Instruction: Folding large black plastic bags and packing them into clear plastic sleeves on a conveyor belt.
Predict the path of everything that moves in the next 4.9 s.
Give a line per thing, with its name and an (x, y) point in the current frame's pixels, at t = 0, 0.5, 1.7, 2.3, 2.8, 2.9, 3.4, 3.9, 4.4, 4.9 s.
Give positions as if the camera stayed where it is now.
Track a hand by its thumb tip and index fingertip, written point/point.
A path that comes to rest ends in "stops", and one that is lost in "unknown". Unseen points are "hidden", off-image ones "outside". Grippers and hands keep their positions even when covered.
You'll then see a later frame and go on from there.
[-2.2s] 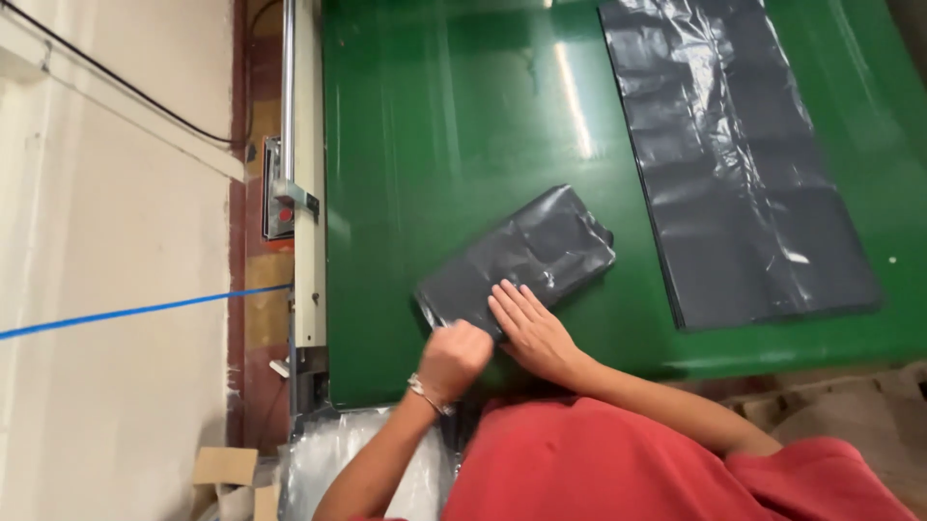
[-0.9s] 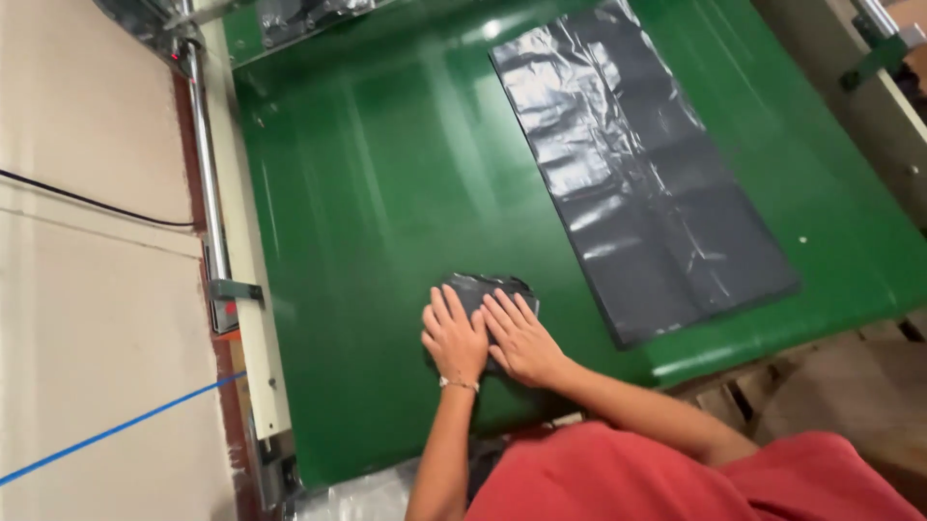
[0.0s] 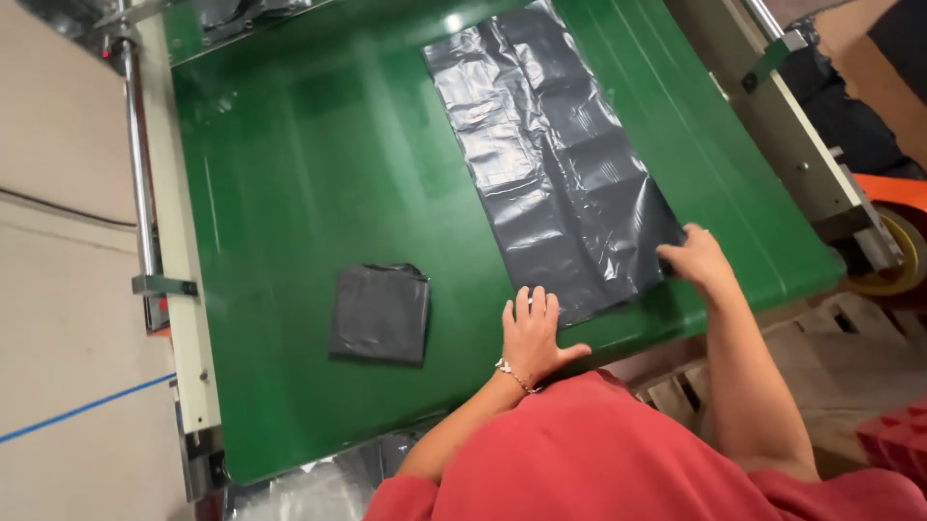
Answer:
black plastic bag: (550, 162) (574, 235) (537, 229) (532, 223) (541, 253) (540, 257) (551, 256) (551, 252) (569, 273) (580, 269)
left hand: (589, 348)/(549, 298) (564, 368)/(548, 365) (500, 195)/(471, 175) (472, 210)/(509, 197) (481, 243)/(472, 240) (483, 254)/(460, 244) (547, 263)/(525, 226) (513, 306)/(505, 309) (521, 256)/(527, 267) (547, 243)/(521, 250)
right hand: (661, 249)/(679, 241) (727, 300)/(695, 291) (541, 154)/(549, 119) (542, 148)/(547, 133) (615, 255)/(609, 260) (617, 260)/(610, 261) (520, 262)/(530, 215) (540, 313)/(529, 272) (604, 295)/(597, 288) (621, 284)/(625, 281)

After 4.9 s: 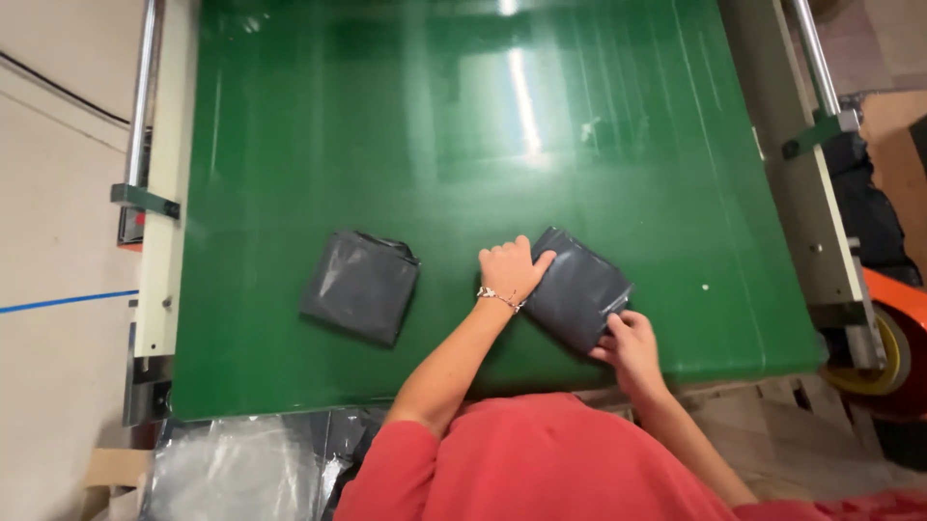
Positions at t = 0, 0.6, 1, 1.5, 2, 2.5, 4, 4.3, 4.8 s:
black plastic bag: (575, 291) (490, 335) (383, 273) (365, 278) (349, 288) (358, 276) (454, 326) (446, 343) (461, 335)
clear plastic sleeve: hidden hidden hidden (240, 493) outside (213, 326) (250, 260) (244, 262) (362, 247)
left hand: (551, 258)/(522, 257) (430, 346)/(418, 338) (280, 499)/(281, 498) (242, 507)/(250, 502) outside (270, 304)/(267, 308) (285, 312)/(274, 301) (286, 297)/(279, 295) (407, 289)/(397, 289)
right hand: (612, 318)/(616, 316) (525, 287)/(529, 282) (391, 246)/(398, 255) (368, 251)/(380, 258) (349, 280)/(360, 259) (364, 273)/(362, 251) (467, 313)/(469, 306) (462, 326)/(462, 321) (477, 324)/(480, 317)

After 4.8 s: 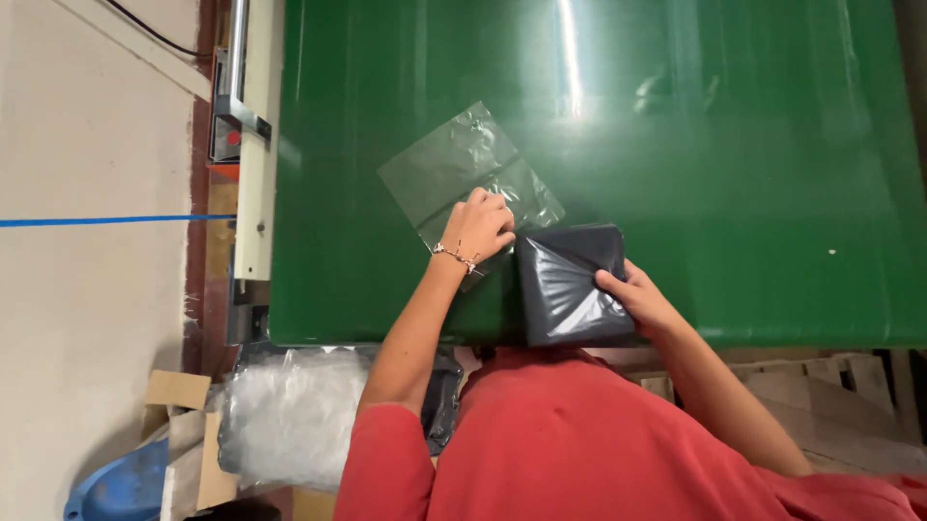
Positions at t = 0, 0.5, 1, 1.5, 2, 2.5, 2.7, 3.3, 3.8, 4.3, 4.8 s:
black plastic bag: (574, 284) (537, 279) (507, 284) (511, 287) (508, 273) (528, 292) (499, 229) (475, 246) (475, 247) (431, 254) (460, 241)
clear plastic sleeve: (469, 185) (469, 178) (475, 190) (474, 177) (471, 186) (507, 270) (492, 235) (482, 254) (481, 254) (448, 255) (475, 247)
small white label: hidden hidden hidden hidden hidden hidden hidden hidden hidden (360, 363) (564, 313)
left hand: (512, 233)/(502, 232) (524, 208)/(516, 199) (520, 209)/(512, 210) (531, 211)/(526, 217) (449, 260)/(445, 267) (486, 342)/(488, 349) (435, 293)/(444, 310) (329, 337)/(308, 351) (316, 346)/(322, 351) (324, 372)/(333, 371) (505, 309)/(493, 292)
right hand: (595, 274)/(595, 267) (553, 266)/(557, 259) (513, 264)/(522, 251) (514, 259)/(531, 239) (542, 211)/(542, 220) (592, 279)/(594, 291) (583, 202)/(586, 213) (569, 248)/(573, 258) (572, 238)/(572, 252) (444, 326)/(441, 275) (569, 325)/(565, 316)

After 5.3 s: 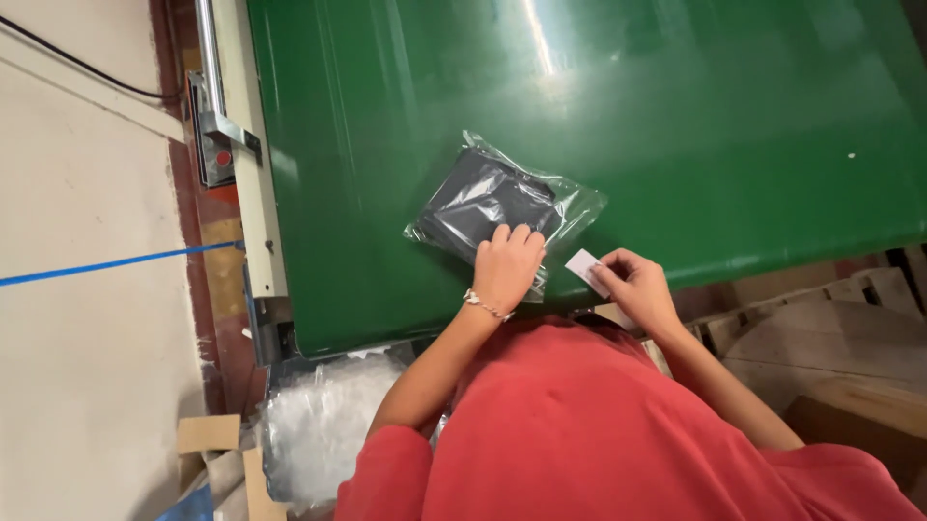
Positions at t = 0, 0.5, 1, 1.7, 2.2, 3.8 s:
black plastic bag: (485, 207) (473, 209) (478, 201) (527, 250) (650, 275) hidden
clear plastic sleeve: (504, 211) (488, 209) (501, 214) (526, 236) (651, 272) hidden
small white label: (588, 271) (485, 187) (481, 184) (509, 273) hidden hidden
left hand: (542, 247)/(532, 251) (544, 254)/(532, 254) (580, 198)/(573, 190) (535, 183)/(512, 190) (791, 263)/(813, 254) (736, 239)/(737, 226)
right hand: (597, 272)/(596, 270) (516, 231)/(508, 205) (560, 260)/(593, 238) (569, 243)/(595, 232) (675, 316)/(685, 289) outside

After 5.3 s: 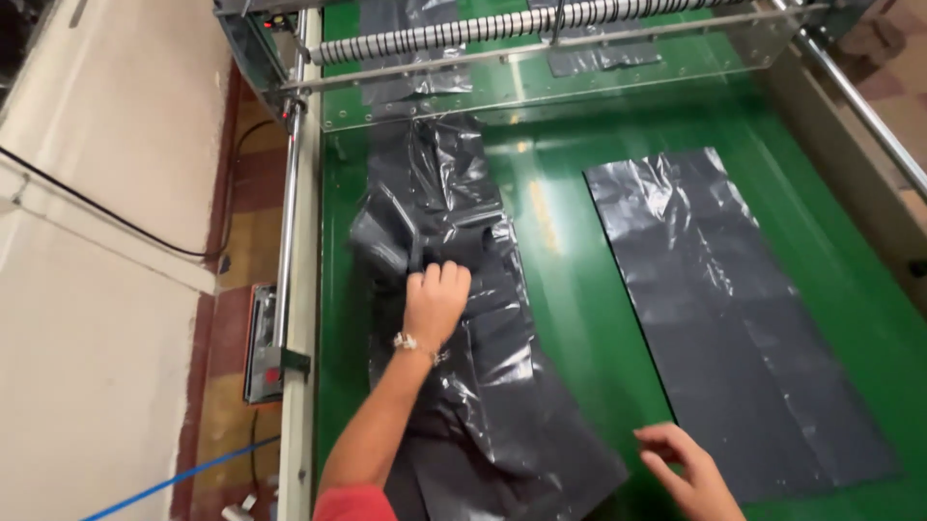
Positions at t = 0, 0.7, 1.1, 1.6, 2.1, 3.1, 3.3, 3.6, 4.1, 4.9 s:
crumpled black plastic bag: (432, 210) (451, 235) (482, 288) (506, 358) (528, 466) outside outside outside outside outside
left hand: (453, 278)/(458, 289) (442, 294)/(442, 287) (441, 323)/(436, 326) (459, 393)/(465, 369) (440, 387)/(458, 375) (356, 422)/(341, 457) (396, 487)/(364, 504) (420, 494)/(385, 464) (351, 481)/(314, 434) outside
right hand: (643, 456)/(635, 439) (554, 399)/(553, 381) (500, 380)/(517, 364) (521, 450)/(532, 447) (543, 517)/(544, 511) (460, 401)/(465, 404) (441, 409)/(449, 414) (434, 429)/(444, 424) (485, 391)/(492, 396) outside

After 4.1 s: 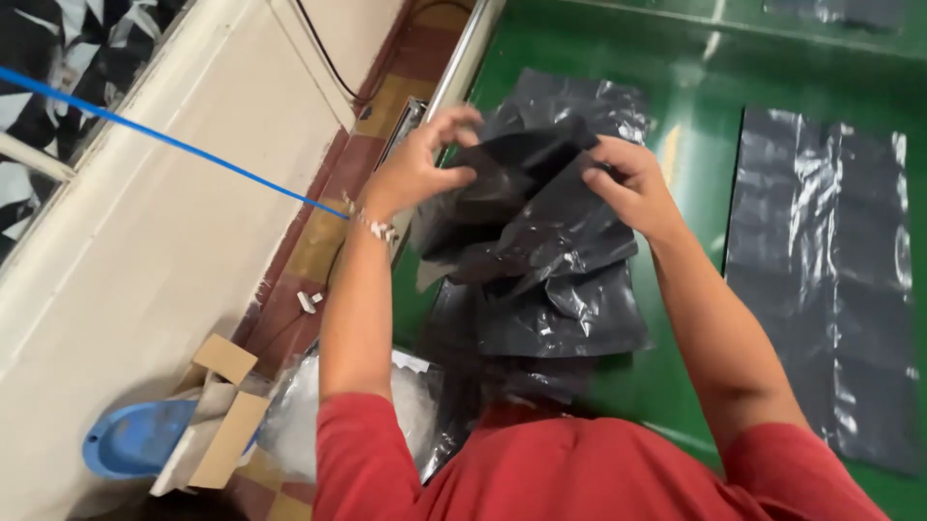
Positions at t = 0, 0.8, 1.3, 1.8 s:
crumpled black plastic bag: (514, 195) (495, 252) (462, 299) (458, 310)
left hand: (471, 176)/(468, 120) (486, 244)/(471, 225) (423, 299)/(468, 244) (460, 321)/(423, 268)
right hand: (588, 167)/(590, 177) (501, 237)/(517, 236) (485, 310)/(501, 308) (470, 292)/(495, 289)

